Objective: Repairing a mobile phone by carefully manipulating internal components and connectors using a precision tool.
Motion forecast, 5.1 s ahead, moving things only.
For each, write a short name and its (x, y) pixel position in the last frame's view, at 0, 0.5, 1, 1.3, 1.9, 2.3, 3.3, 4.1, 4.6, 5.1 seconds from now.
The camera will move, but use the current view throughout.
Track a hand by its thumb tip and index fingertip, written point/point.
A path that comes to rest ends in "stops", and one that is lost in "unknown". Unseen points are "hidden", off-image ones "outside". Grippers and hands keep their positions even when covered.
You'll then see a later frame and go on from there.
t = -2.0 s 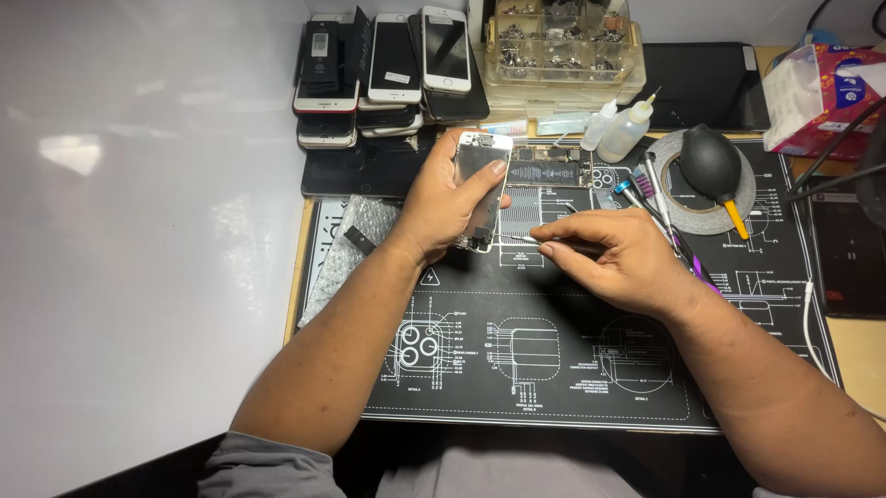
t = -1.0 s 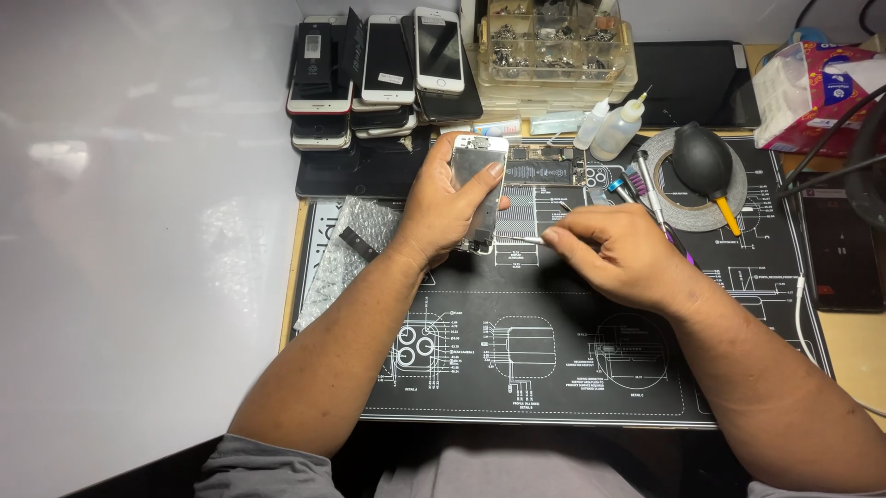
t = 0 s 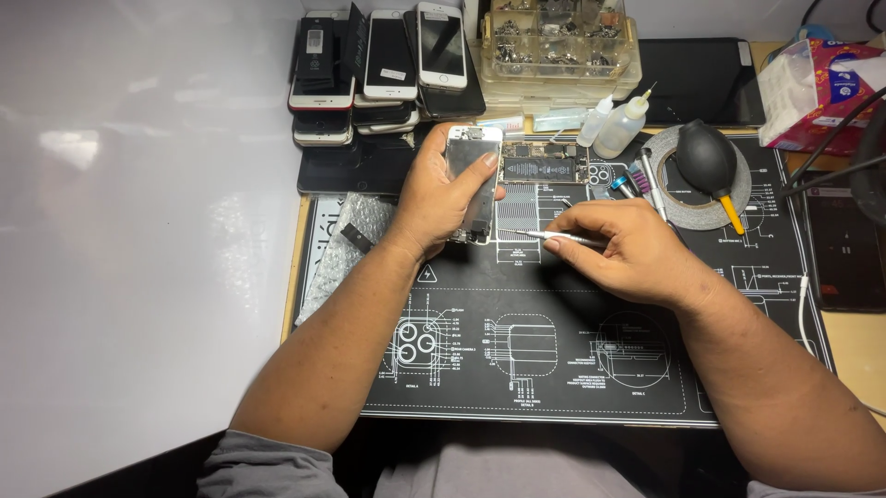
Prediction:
white phone screen assembly: (471, 185) (408, 142) (418, 149) (422, 150) (449, 167) (474, 191) (483, 205) stops
silver screwdriver with red cap: (562, 238) (514, 216) (522, 213) (527, 211) (538, 208) (555, 214) (567, 194) (567, 203) stops
left hand: (496, 154)/(478, 133) (418, 110)/(396, 95) (436, 115)/(411, 95) (439, 120)/(418, 98) (467, 138)/(448, 117) (498, 152)/(494, 145) (517, 168)/(512, 163) (509, 185)/(501, 168) stops
right hand: (552, 241)/(548, 242) (529, 237)/(515, 208) (516, 219)/(481, 194) (516, 220)/(478, 191) (540, 219)/(542, 197) (554, 217)/(546, 209) (569, 195)/(558, 188) (565, 201)/(555, 195) (570, 195)/(563, 209) (557, 214)/(563, 196)

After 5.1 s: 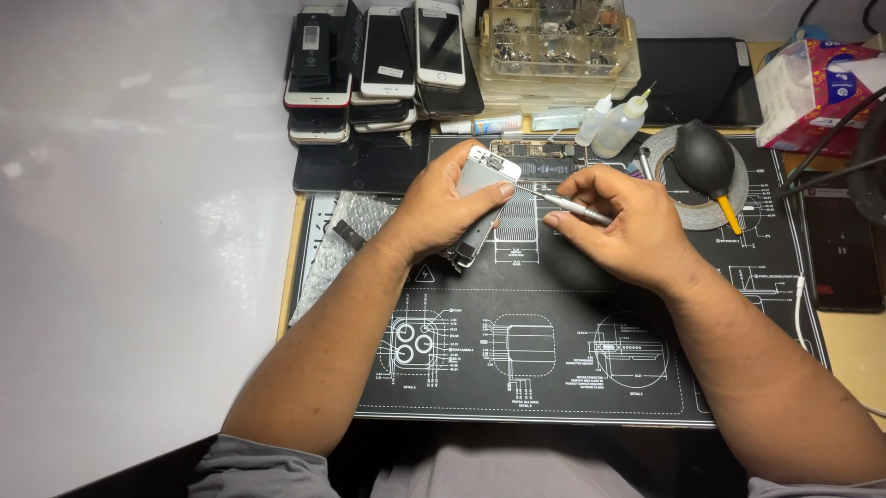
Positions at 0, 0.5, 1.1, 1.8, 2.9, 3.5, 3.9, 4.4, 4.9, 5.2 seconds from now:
white phone screen assembly: (478, 206) (475, 205) (469, 201) (471, 204) (473, 205) (472, 206) (472, 205) (468, 200) (421, 159) (426, 162)
left hand: (505, 189)/(498, 174) (505, 188)/(497, 173) (498, 177)/(492, 164) (501, 179)/(496, 170) (506, 179)/(497, 166) (503, 179)/(495, 169) (504, 186)/(496, 171) (500, 173)/(490, 162) (435, 115)/(427, 116) (442, 120)/(435, 113)
right hand: (556, 215)/(562, 196) (559, 209)/(559, 206) (556, 207)/(554, 203) (555, 207)/(554, 205) (553, 203)/(553, 195) (548, 215)/(558, 199) (554, 200)/(552, 209) (552, 210)/(556, 203) (518, 223)/(499, 202) (512, 221)/(481, 191)

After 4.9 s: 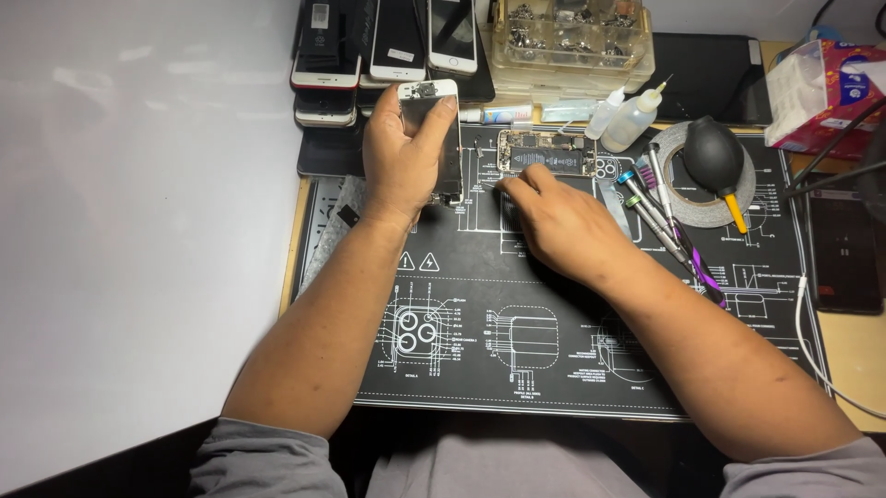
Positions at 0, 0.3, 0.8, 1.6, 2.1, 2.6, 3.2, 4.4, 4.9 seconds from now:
white phone screen assembly: (433, 142) (439, 147) (442, 148) (510, 251) (501, 240) (496, 232) stops
silver screwdriver with red cap: hidden hidden hidden (605, 177) (593, 171) (564, 190) (560, 185) (539, 191) (544, 187)
left hand: (451, 98)/(442, 99) (457, 103)/(451, 96) (462, 104)/(453, 105) (531, 277)/(536, 231) (516, 268)/(511, 217) (512, 254)/(503, 204) (514, 256)/(505, 200) stops
right hand: (527, 213)/(508, 192) (521, 211)/(490, 179) (534, 214)/(489, 177) (612, 169)/(607, 130) (578, 183)/(581, 171) (557, 211)/(566, 140) (550, 200)/(567, 132) (537, 187)/(523, 146) (545, 191)/(540, 142)

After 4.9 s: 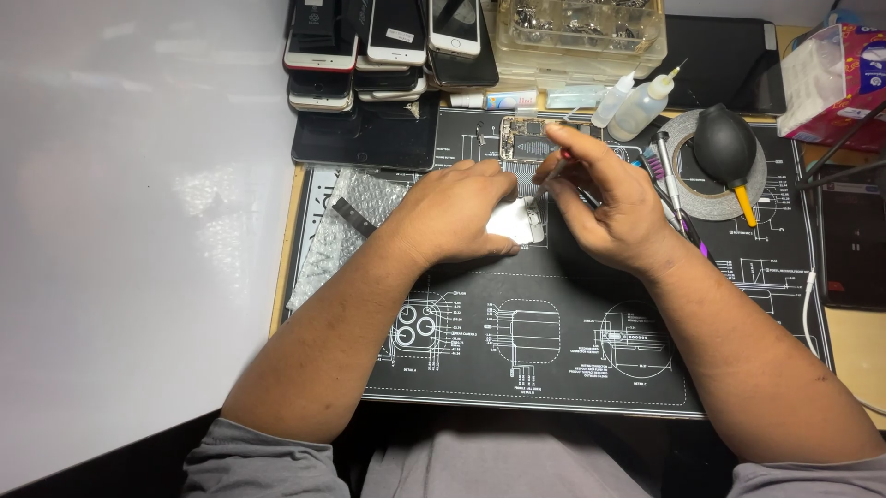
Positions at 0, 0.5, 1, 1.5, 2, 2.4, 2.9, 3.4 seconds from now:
silver screwdriver with red cap: (550, 177) (553, 177) (560, 174) (566, 167) (581, 155) (590, 143) (595, 146) (578, 161)
left hand: (512, 246)/(509, 186) (513, 247)/(510, 185) (513, 249)/(510, 187) (516, 248)/(507, 194) (526, 204)/(517, 195) (488, 160)/(485, 160) (476, 160)/(475, 159) (467, 154)/(475, 151)
right hand: (550, 181)/(547, 129) (552, 188)/(555, 131) (554, 188)/(566, 123) (564, 181)/(576, 115) (579, 167)/(615, 96) (590, 149)/(620, 97) (594, 152)/(620, 96) (583, 166)/(594, 116)

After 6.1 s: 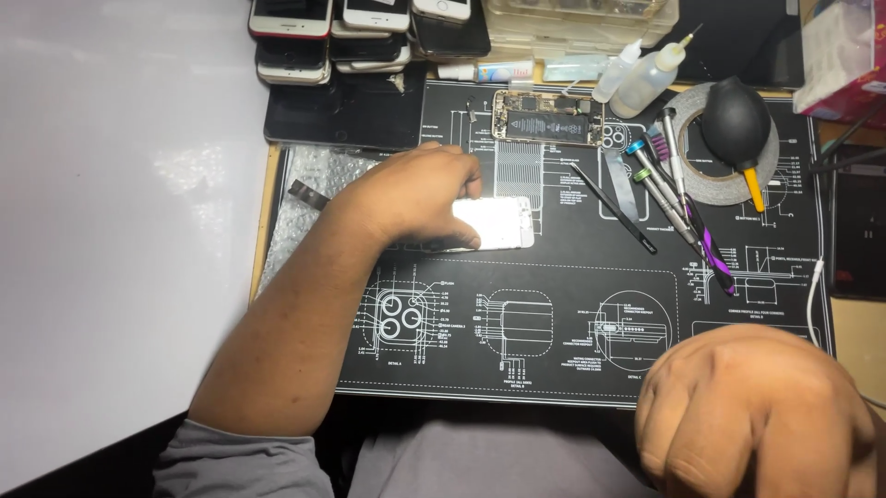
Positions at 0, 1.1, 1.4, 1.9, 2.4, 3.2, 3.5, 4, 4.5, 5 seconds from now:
white phone screen assembly: (478, 223) (477, 223) (478, 223) (479, 226) (485, 203) stops
silver screwdriver with red cap: hidden hidden (646, 313) (609, 186) (592, 158) (561, 180) (553, 189) (552, 187) (551, 185) (556, 180)
left hand: (479, 247)/(469, 198) (484, 249)/(467, 199) (474, 264)/(471, 204) (459, 258)/(478, 200) (471, 233)/(484, 181) (465, 231)/(480, 174) (460, 224)/(477, 170) stops
right hand: outside outside (671, 282)/(649, 275) (604, 199)/(591, 187) (586, 175)/(611, 91) (561, 184)/(563, 134) (554, 186)/(534, 159) (555, 188)/(541, 144) (554, 199)/(541, 140) (555, 198)/(550, 126)

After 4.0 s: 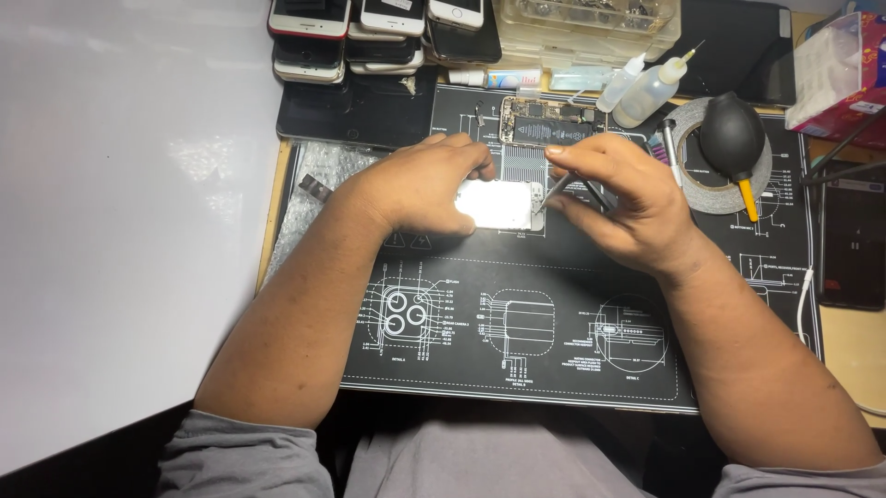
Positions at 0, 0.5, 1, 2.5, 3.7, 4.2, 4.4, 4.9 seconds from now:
white phone screen assembly: (487, 205) (488, 205) (489, 206) (482, 233) stops
silver screwdriver with red cap: (556, 190) (555, 188) (561, 183) (535, 94) (513, 87) (526, 91) (578, 123) (580, 175)
left hand: (463, 223)/(485, 170) (464, 225)/(485, 170) (464, 224)/(484, 168) (429, 152)/(425, 161) (449, 178)/(453, 190) (452, 190)/(459, 194) (476, 258)/(478, 204) (478, 258)/(485, 189)
right hand: (560, 191)/(548, 148) (558, 202)/(548, 144) (559, 202)/(556, 131) (518, 145)/(509, 102) (500, 152)/(489, 85) (519, 142)/(503, 84) (560, 157)/(552, 107) (567, 200)/(609, 116)

